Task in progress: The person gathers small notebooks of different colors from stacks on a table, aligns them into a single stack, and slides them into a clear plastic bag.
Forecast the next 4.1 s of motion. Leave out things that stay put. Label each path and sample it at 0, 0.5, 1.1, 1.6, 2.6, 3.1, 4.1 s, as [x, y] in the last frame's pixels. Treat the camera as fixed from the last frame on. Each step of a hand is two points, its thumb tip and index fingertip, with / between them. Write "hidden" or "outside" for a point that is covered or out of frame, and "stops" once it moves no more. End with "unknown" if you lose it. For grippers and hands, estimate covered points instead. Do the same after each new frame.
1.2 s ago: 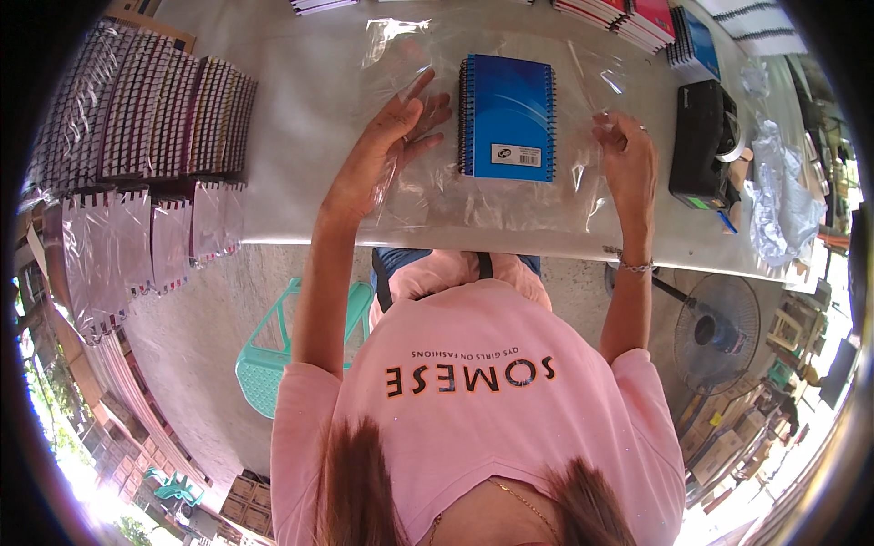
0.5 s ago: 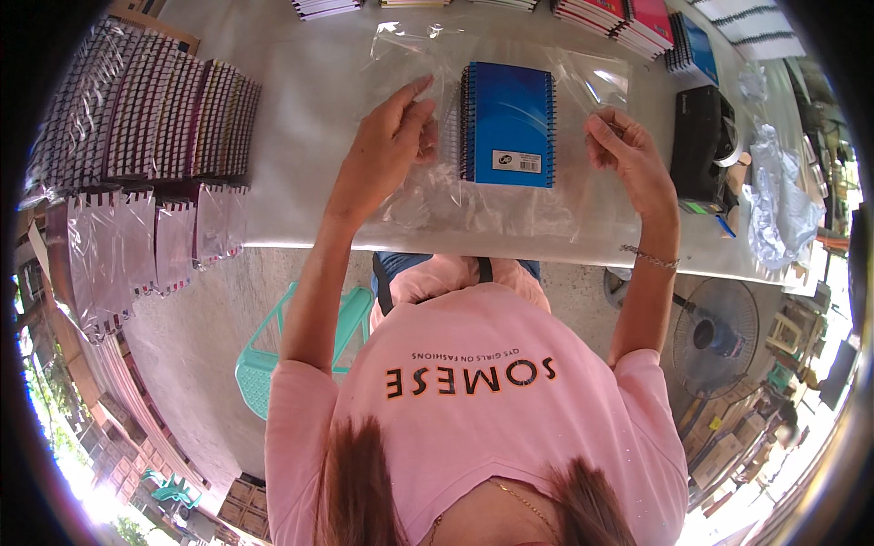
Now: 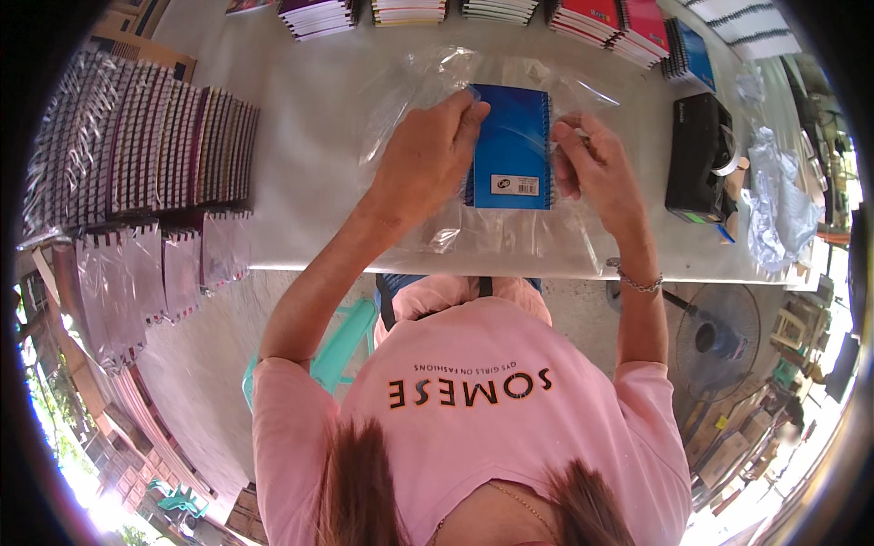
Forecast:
left hand: [480, 109]/[468, 125] [504, 127]/[488, 137] [486, 182]/[504, 109] [518, 196]/[518, 106] [486, 166]/[490, 120] [484, 163]/[485, 116] [492, 170]/[487, 117]
right hand: [555, 132]/[549, 137] [527, 135]/[536, 133] [535, 130]/[531, 137] [530, 123]/[524, 124] [710, 171]/[717, 166] [718, 197]/[709, 198] [516, 134]/[525, 135]

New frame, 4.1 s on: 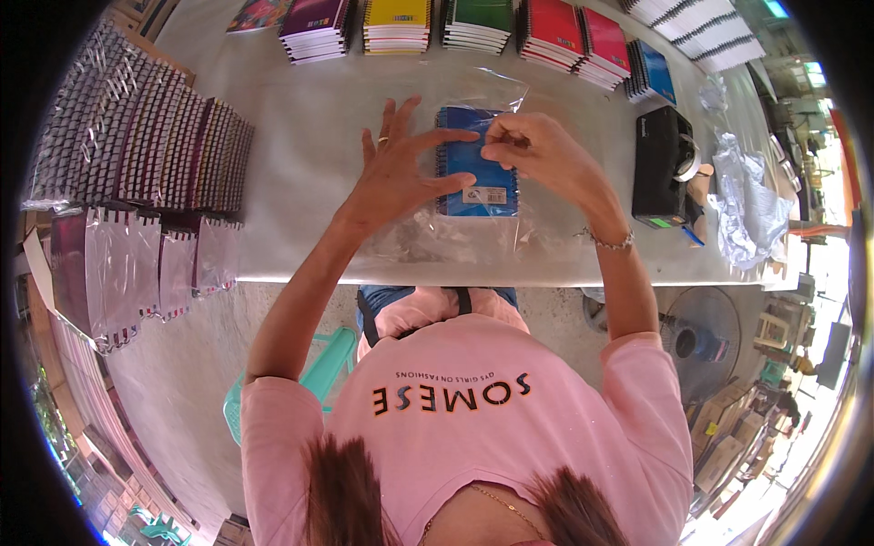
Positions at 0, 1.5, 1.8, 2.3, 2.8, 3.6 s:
stack of spiral notebooks with blue cover: [477, 162] [511, 177] [508, 177] [506, 171] stops
clear plastic wrapping sheet: [475, 172] [505, 194] [501, 195] [507, 168] [504, 163] [502, 184]
left hand: [468, 186]/[462, 139] [469, 200]/[482, 181] [472, 243]/[437, 175] [492, 201]/[480, 183] [492, 161]/[486, 122] [487, 202]/[508, 177]
right hand: [489, 152]/[497, 153] [562, 192]/[577, 172] [556, 215]/[597, 175] [509, 213]/[515, 176] [521, 162]/[524, 133] [595, 189]/[605, 158]

